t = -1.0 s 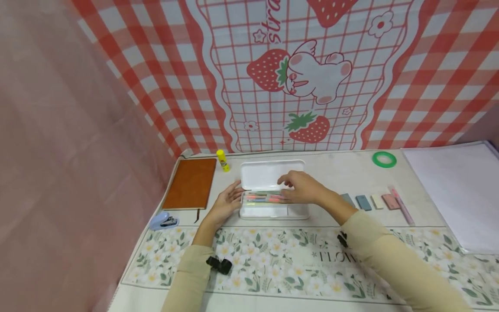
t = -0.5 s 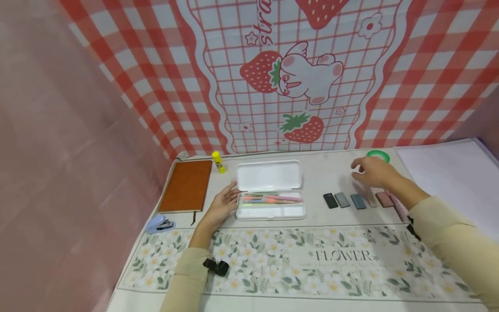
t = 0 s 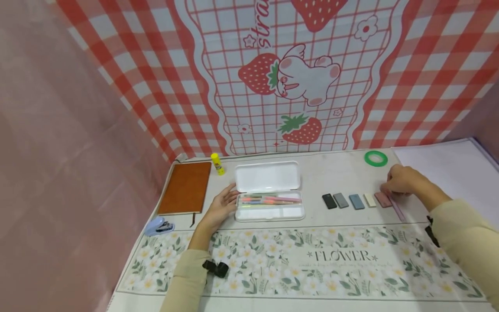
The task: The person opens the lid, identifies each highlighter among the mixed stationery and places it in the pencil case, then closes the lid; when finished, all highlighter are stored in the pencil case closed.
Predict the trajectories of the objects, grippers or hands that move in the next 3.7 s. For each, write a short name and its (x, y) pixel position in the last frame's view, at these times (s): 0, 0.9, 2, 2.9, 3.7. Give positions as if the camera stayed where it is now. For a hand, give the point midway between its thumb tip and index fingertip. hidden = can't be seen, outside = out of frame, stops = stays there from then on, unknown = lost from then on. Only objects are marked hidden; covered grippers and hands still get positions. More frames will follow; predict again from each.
pink highlighter: (395, 205) (405, 196) (283, 177) (277, 195) (280, 196)
right hand: (386, 189) (383, 180) (268, 172) (262, 190) unknown

